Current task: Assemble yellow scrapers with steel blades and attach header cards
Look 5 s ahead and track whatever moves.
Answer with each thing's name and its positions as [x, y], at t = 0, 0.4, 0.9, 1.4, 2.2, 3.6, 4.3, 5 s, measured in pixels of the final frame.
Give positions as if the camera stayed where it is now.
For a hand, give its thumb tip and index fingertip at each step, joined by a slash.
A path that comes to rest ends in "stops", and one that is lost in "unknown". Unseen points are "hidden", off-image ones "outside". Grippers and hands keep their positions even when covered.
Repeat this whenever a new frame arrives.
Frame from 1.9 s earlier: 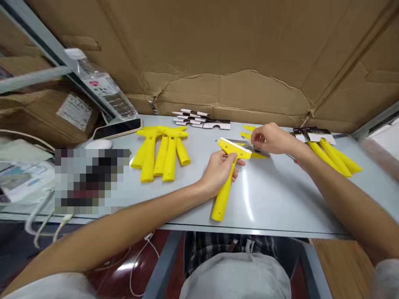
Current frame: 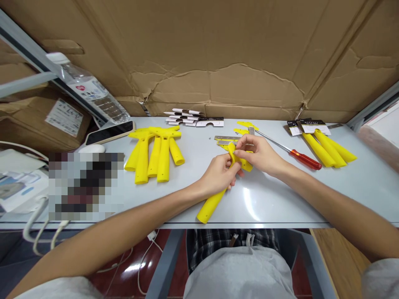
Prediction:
yellow scraper with steel blade: [221, 184] [220, 183] [220, 183] [220, 183] [219, 170] [224, 171] stops
left hand: [243, 164]/[240, 167] [244, 164]/[240, 166] [246, 163]/[241, 167] [245, 162]/[241, 167] [231, 150]/[233, 154] [238, 154]/[239, 162] [239, 157]/[240, 163] [239, 154]/[242, 160]
right hand: [234, 154]/[238, 150] [238, 155]/[233, 154] [236, 155]/[236, 155] [234, 155]/[237, 150] [270, 141]/[267, 143] [254, 153]/[244, 145] [252, 154]/[242, 145] [247, 152]/[243, 149]

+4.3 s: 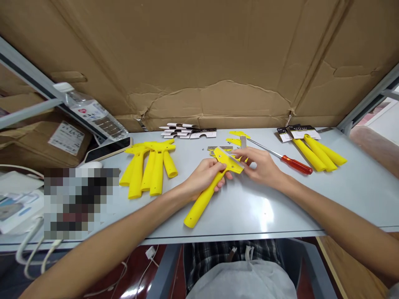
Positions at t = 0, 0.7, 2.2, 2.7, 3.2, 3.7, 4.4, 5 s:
yellow scraper with steel blade: [213, 183] [214, 182] [213, 180] [212, 182] [219, 171] [219, 171] [207, 176] [211, 178]
left hand: [228, 166]/[229, 173] [228, 164]/[231, 169] [226, 163]/[228, 169] [227, 166]/[229, 172] [228, 170]/[222, 140] [223, 171]/[226, 159] [223, 169]/[220, 169] [228, 167]/[223, 175]
right hand: [241, 163]/[231, 155] [235, 162]/[232, 158] [234, 159]/[231, 162] [229, 171]/[233, 171] [233, 169]/[235, 164] [229, 171]/[234, 168] [242, 146]/[241, 151] [238, 160]/[237, 158]

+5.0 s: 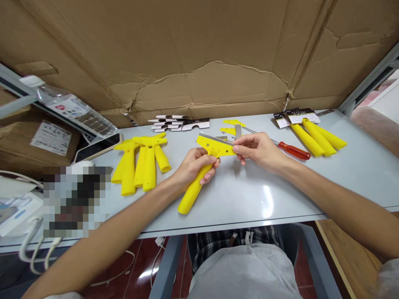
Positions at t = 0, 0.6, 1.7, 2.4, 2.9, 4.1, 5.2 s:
red-handled screwdriver: [281, 145] [281, 145] [281, 145] [281, 145] [281, 145] [275, 114] [277, 108]
left hand: [219, 159]/[215, 167] [223, 158]/[214, 165] [227, 161]/[214, 164] [229, 163]/[218, 165] [229, 163]/[218, 167] [216, 148]/[210, 154] [215, 149]/[210, 153]
right hand: [229, 150]/[230, 148] [236, 136]/[234, 141] [228, 152]/[228, 153] [226, 154]/[229, 155] [224, 156]/[233, 148] [274, 119]/[279, 115] [286, 95]/[304, 85]

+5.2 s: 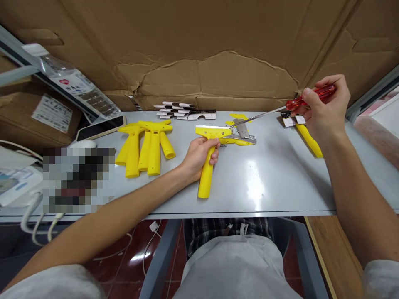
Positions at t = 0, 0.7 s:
red-handled screwdriver: [288, 106] [281, 111]
right hand: [299, 94]/[318, 86] [293, 98]/[308, 91]

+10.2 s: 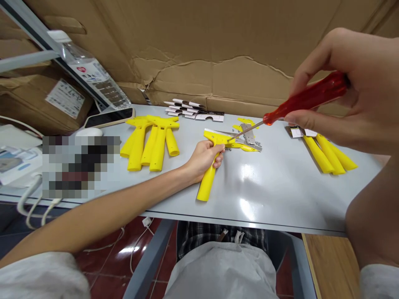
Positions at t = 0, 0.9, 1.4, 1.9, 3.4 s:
right hand: [287, 122]/[299, 94] [289, 108]/[295, 101] [286, 108]/[287, 102] [288, 113]/[287, 102] [276, 114]/[289, 106]

